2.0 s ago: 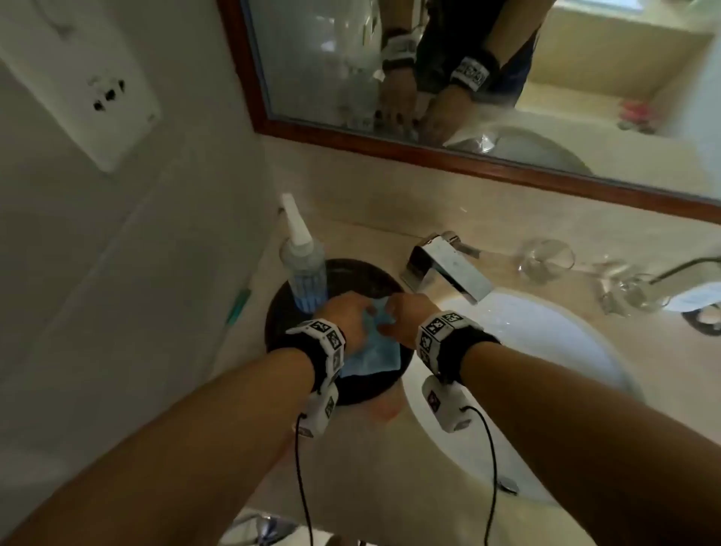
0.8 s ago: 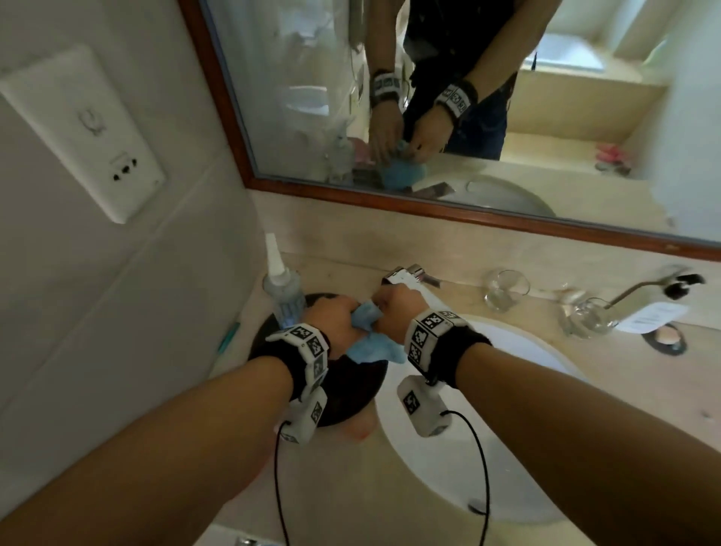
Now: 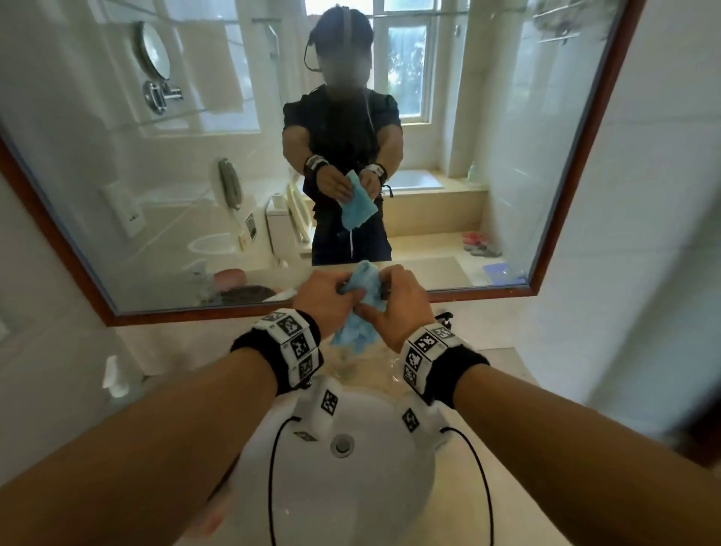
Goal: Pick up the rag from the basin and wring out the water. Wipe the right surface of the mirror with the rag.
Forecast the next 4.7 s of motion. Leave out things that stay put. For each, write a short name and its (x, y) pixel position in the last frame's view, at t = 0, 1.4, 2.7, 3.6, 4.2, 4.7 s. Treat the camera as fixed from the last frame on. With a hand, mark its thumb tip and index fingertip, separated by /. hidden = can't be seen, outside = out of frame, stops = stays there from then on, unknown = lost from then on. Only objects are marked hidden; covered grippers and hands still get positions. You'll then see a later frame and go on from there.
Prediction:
light blue rag: (360, 304) (552, 87) outside outside (586, 2) (560, 103)
left hand: (364, 291)/(364, 299) (513, 78)/(504, 41) (507, 92)/outside (504, 94)/outside (503, 92)/outside (498, 83)/outside
right hand: (356, 306)/(376, 285) (565, 79)/(580, 59) outside outside (563, 11)/outside (537, 114)/(568, 78)

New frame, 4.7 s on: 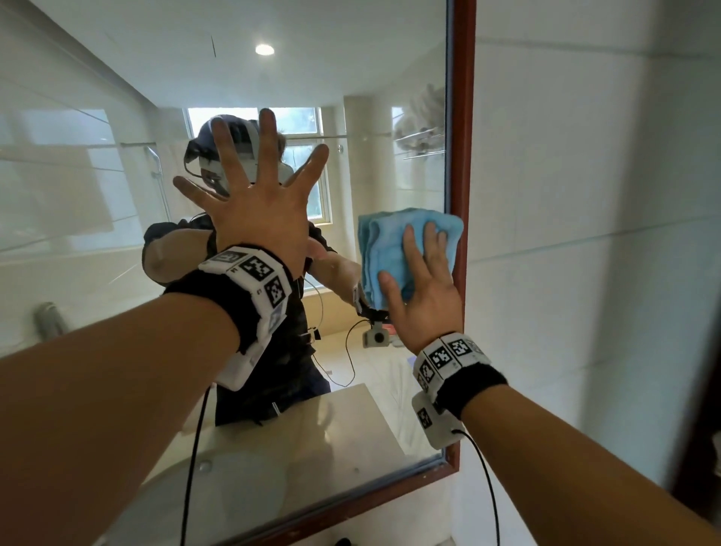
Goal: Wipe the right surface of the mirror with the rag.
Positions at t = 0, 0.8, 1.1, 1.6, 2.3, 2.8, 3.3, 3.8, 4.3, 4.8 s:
light blue rag: (410, 254) (408, 133) (408, 197) (411, 289) (410, 203) (413, 311) (414, 311) (412, 270) (416, 364) (415, 324)
left hand: (326, 236)/(325, 139) (336, 249)/(323, 145) (353, 244)/(324, 146) (334, 233)/(324, 145) (338, 251)/(323, 159) (339, 259)/(324, 167) (344, 314)/(339, 230) (344, 323)/(339, 243) (350, 324)/(343, 246) (351, 326)/(343, 249)
right hand: (386, 269)/(412, 225) (379, 147)/(410, 95) (383, 210)/(410, 163) (389, 302)/(413, 260) (385, 218)/(412, 173) (392, 329)/(415, 288) (388, 321)/(415, 282) (391, 286)/(416, 247) (396, 383)/(419, 344) (390, 337)/(419, 301)

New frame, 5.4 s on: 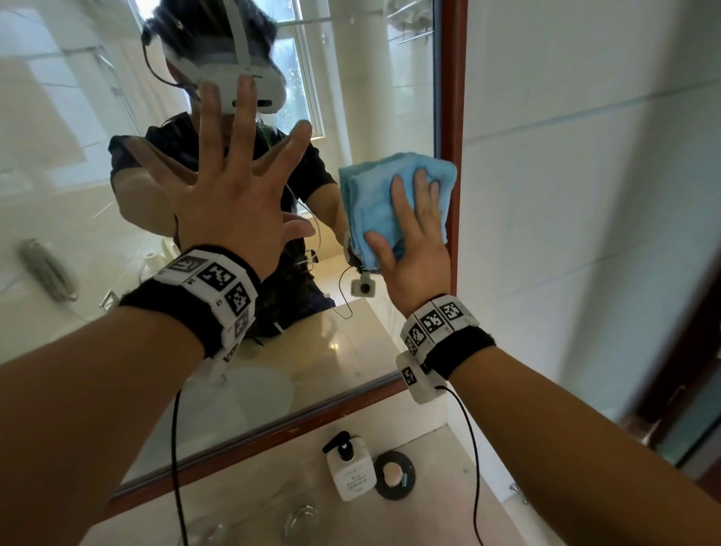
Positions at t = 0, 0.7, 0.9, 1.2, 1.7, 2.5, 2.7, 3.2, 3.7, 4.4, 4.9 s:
light blue rag: (399, 207) (404, 271) (404, 269) (398, 218) (392, 157) (406, 290) (403, 297) (401, 282) (404, 244) (406, 335) (408, 330)
left hand: (324, 223)/(301, 125) (323, 223)/(302, 125) (322, 223)/(302, 125) (323, 222)/(303, 125) (318, 227)/(301, 131) (319, 226)/(303, 131) (319, 224)/(304, 128) (320, 226)/(302, 133) (320, 227)/(302, 135) (317, 225)/(305, 144) (319, 225)/(305, 152)
right hand: (376, 227)/(404, 181) (382, 294)/(407, 249) (380, 289)/(406, 245) (371, 240)/(399, 190) (364, 182)/(395, 128) (393, 300)/(411, 281) (396, 298)/(416, 290) (398, 282)/(415, 272) (384, 264)/(403, 233) (399, 338)/(418, 336) (408, 324)/(427, 322)

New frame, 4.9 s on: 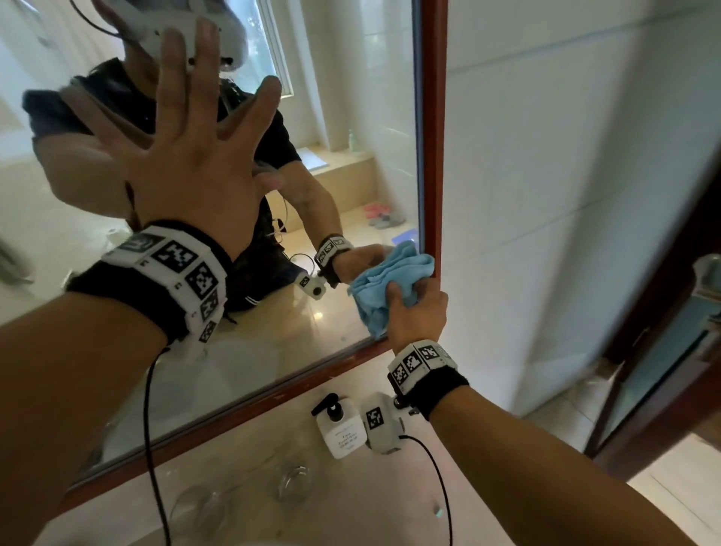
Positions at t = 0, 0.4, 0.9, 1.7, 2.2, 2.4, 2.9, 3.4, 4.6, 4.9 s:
light blue rag: (392, 287) (375, 172) (384, 236) (375, 276) (368, 197) (376, 243) (380, 310) (355, 246) (352, 325) (337, 315)
left hand: (287, 170)/(263, 79) (284, 175)/(271, 80) (285, 221)/(279, 134) (286, 259)/(288, 182) (282, 263)/(281, 186) (278, 268)/(282, 188) (284, 265)/(283, 186) (286, 272)/(286, 184) (232, 280)/(249, 219) (198, 312)/(197, 228)
right hand: (391, 281)/(411, 278) (377, 152)/(403, 161) (385, 229)/(407, 233) (368, 278)/(389, 261) (352, 218)/(360, 181) (361, 264)/(368, 238) (362, 328)/(373, 313) (338, 263)/(347, 242) (343, 347)/(350, 338) (326, 334)/(333, 320)

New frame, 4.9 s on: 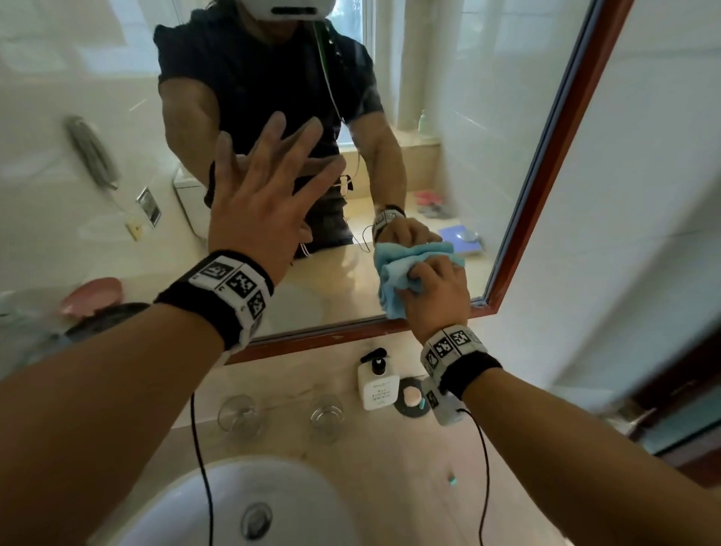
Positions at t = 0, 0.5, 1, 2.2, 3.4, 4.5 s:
light blue rag: (413, 276) (384, 219) (365, 281) (387, 241) (361, 285) (351, 307)
left hand: (308, 236)/(333, 159) (247, 245)/(260, 144) (251, 239)/(255, 147) (253, 252)/(258, 153) (251, 257)/(263, 171) (230, 243)/(226, 169)
right hand: (399, 290)/(409, 280) (371, 226)/(384, 214) (349, 293)/(363, 291) (381, 244)/(401, 238) (352, 293)/(366, 288) (343, 324)/(354, 320)

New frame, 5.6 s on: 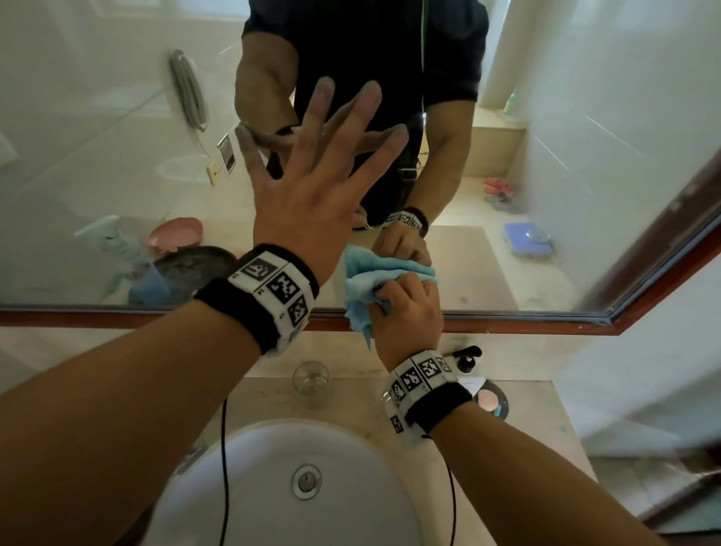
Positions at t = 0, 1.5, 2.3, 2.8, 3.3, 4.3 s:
light blue rag: (381, 287) (411, 281) (389, 288) (425, 288) (356, 288) (354, 279)
left hand: (358, 225)/(397, 128) (335, 238)/(370, 147) (298, 236)/(321, 150) (292, 233)/(298, 161) (262, 223)/(273, 159) (248, 241)/(262, 176)
right hand: (372, 298)/(379, 301) (396, 290)/(406, 286) (382, 304)/(388, 301) (420, 298)/(429, 298) (350, 300)/(352, 300) (352, 292)/(356, 287)

